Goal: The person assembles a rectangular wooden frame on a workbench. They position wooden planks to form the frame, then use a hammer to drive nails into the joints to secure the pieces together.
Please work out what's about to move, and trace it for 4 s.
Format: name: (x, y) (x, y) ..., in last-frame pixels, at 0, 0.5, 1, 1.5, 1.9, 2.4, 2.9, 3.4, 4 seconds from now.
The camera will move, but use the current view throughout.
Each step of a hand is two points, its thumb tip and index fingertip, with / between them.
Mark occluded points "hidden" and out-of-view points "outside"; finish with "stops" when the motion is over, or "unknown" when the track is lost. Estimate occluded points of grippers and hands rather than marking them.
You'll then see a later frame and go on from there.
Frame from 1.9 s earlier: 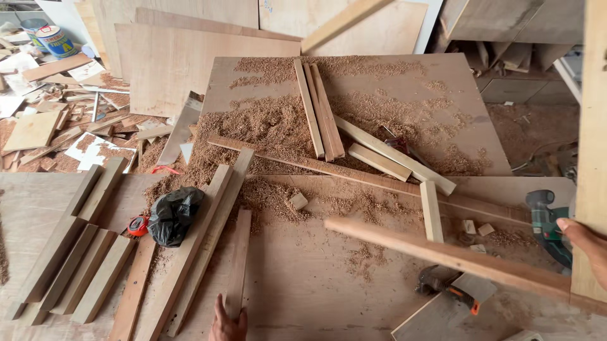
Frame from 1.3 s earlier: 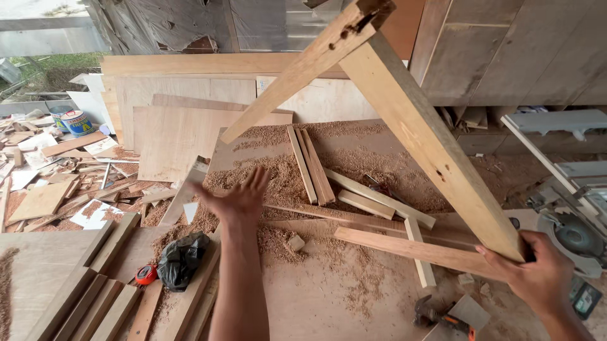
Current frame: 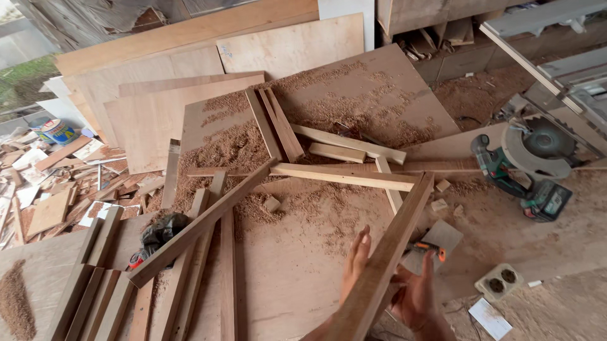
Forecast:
U-shaped wooden frame: (346, 175) (345, 176) (322, 182) (295, 200) (288, 206) (307, 192) (315, 176) (316, 166) (292, 165)
left hand: (393, 275)/(379, 241) (337, 282)/(322, 256) (220, 294)/(212, 294) (222, 321)/(216, 317) (229, 308)/(221, 300) (234, 315)/(224, 296) (254, 292)/(239, 273) (250, 266)/(238, 250) (224, 266)/(218, 265)
right hand: (424, 249)/(377, 250) (402, 277)/(415, 273) (397, 287)/(411, 254) (387, 288)/(400, 262) (389, 303)/(398, 271) (400, 271)/(406, 245) (398, 240)/(401, 221) (392, 231)/(400, 212) (357, 222)/(373, 222)

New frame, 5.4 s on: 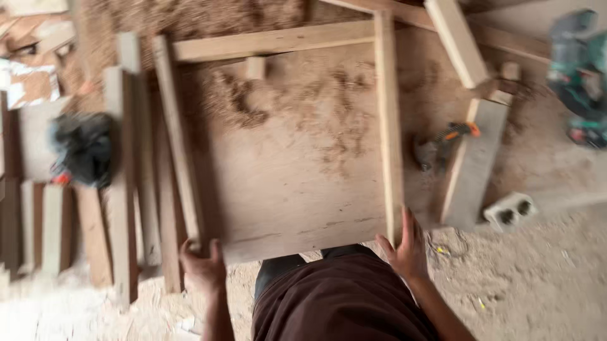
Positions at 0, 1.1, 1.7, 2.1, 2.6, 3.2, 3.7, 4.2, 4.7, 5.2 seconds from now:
U-shaped wooden frame: (275, 41) (268, 52) (265, 55) (265, 55) (262, 52) (256, 46) (261, 47) (266, 32) stops
left hand: (212, 238)/(184, 236) (222, 267)/(204, 264) (180, 274)/(184, 269) (198, 282)/(206, 278) (201, 216)/(164, 197) (202, 220)/(182, 202) (207, 217)/(189, 196) (196, 202)/(180, 180) (212, 221)/(171, 207) (177, 272)/(137, 261)
right hand: (379, 233)/(407, 203) (393, 228)/(412, 203) (395, 238)/(433, 219) (422, 231)/(408, 238) (380, 181)/(403, 180) (383, 176)/(401, 176) (387, 175)/(397, 149) (387, 161)/(402, 134) (389, 193)/(415, 170) (359, 226)/(389, 206)

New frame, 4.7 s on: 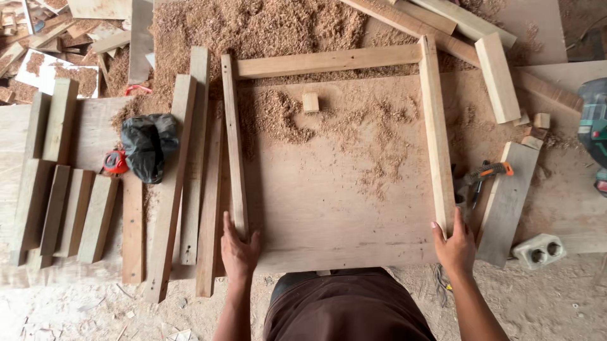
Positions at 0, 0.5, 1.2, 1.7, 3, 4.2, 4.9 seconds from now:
reddish wooden crosspiece slat: outside outside outside outside outside outside (363, 232)
left hand: (259, 229)/(224, 210) (216, 275)/(180, 260) (162, 262)/(147, 259) (133, 283)/(142, 280) (259, 253)/(254, 238) (364, 177)/(330, 150) (352, 229)/(342, 228)
right hand: (432, 220)/(459, 201) (403, 249)/(438, 232) (311, 290)/(321, 262) (358, 307)/(382, 288) (357, 281)/(364, 270) outside (454, 222)/(442, 220)

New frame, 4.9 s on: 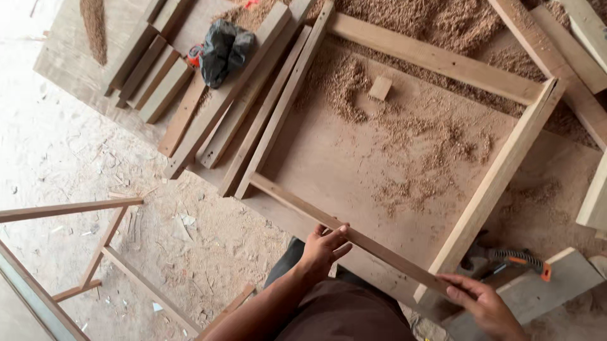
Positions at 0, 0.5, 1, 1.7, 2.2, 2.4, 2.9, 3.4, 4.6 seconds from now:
U-shaped wooden frame: (434, 59) (434, 59) (434, 59) (434, 59) (434, 59) (434, 59) (434, 59) (434, 59) (417, 56)
reddish wooden crosspiece slat: (349, 235) (328, 254) (315, 248) (316, 251) (321, 254) (323, 252) (323, 256) (321, 249) (314, 236)
left hand: (340, 226)/(336, 219) (333, 246)/(338, 247) (293, 236)/(283, 233) (317, 253)/(334, 233) (300, 248)/(310, 216) (304, 251)/(322, 221) (304, 252)/(315, 229) (301, 244)/(310, 222) (373, 269)/(398, 258)
right hand: (447, 287)/(439, 277) (412, 304)/(419, 290) (397, 298)/(405, 284) (386, 298)/(398, 287) (405, 308)/(427, 304) (409, 305)/(422, 312) (400, 304)/(401, 304) (396, 298)/(401, 305) (409, 297)/(436, 296)

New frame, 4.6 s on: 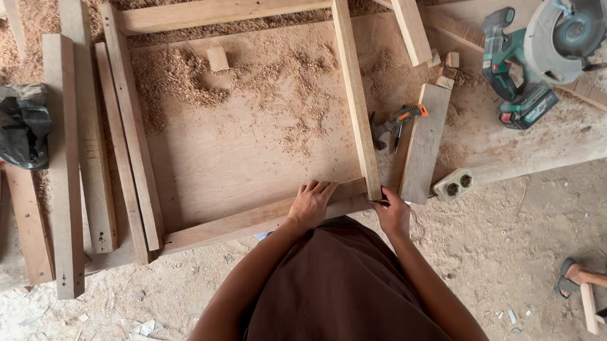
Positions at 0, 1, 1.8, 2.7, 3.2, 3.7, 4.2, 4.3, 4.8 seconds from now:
reddish wooden crosspiece slat: (266, 218) (265, 217) (271, 217) (271, 212) (271, 212) (271, 212) (266, 215) (269, 213) (276, 211)
left hand: (329, 201)/(337, 176) (329, 212)/(343, 187) (174, 246)/(152, 226) (198, 255)/(172, 257) (186, 246)/(175, 243) (262, 242)/(252, 226) (350, 212)/(351, 187) (360, 208)/(357, 180) (368, 199)/(364, 181)
right hand: (366, 196)/(381, 180) (355, 201)/(363, 179) (169, 252)/(167, 224) (267, 206)/(273, 181) (370, 194)/(384, 181) (367, 202)/(381, 182) (369, 200)/(381, 185) (372, 198)/(382, 185) (375, 191)/(376, 178)

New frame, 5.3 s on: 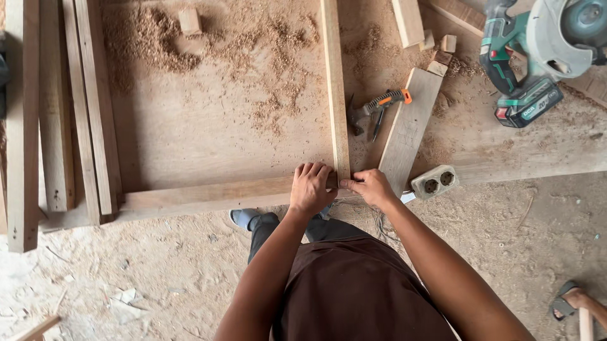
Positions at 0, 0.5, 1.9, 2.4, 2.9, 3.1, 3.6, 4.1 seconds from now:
short wide pale board: (409, 131) (409, 131) (409, 131) (409, 131) (401, 132) (413, 122) outside outside
left hand: (335, 189)/(330, 168) (337, 190)/(330, 168) (309, 175)/(308, 164) (275, 210)/(277, 212) (311, 223)/(300, 218) (319, 215)/(308, 206) (286, 234)/(272, 239) (386, 134)/(383, 98)
right hand: (333, 181)/(341, 181) (333, 181)/(346, 181) (336, 162)/(355, 135) (331, 142)/(351, 111) (379, 142)/(428, 113) (409, 123)/(431, 105) (414, 4)/outside (410, 179)/(460, 188)

